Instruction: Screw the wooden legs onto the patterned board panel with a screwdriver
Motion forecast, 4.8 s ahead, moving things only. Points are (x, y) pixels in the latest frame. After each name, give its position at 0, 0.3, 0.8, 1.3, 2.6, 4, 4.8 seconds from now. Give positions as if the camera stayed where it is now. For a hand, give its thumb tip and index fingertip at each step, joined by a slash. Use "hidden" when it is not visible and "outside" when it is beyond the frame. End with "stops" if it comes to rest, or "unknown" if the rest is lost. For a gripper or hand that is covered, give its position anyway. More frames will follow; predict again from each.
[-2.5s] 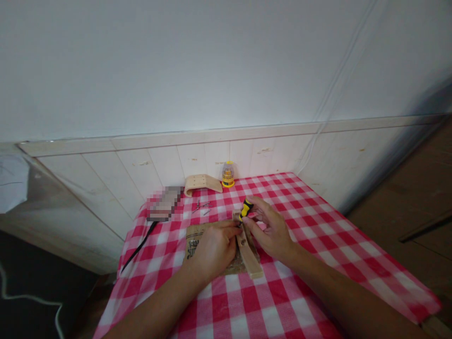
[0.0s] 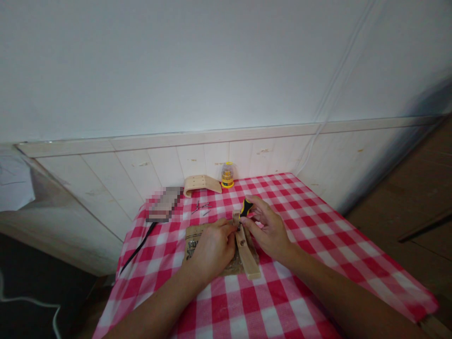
yellow and black screwdriver: (245, 210) (245, 210) (246, 211) (245, 210) (246, 212) (252, 216) (250, 208)
right hand: (244, 217)/(242, 196) (243, 218)/(242, 198) (247, 219)/(244, 199) (246, 218)/(244, 197) (246, 219)/(243, 199) (248, 225)/(253, 201) (248, 217)/(254, 195)

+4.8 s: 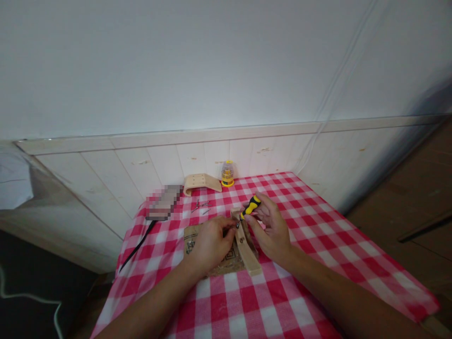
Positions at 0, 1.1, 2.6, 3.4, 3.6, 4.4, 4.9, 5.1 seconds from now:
right hand: (248, 216)/(254, 194) (245, 216)/(246, 194) (244, 218)/(242, 198) stops

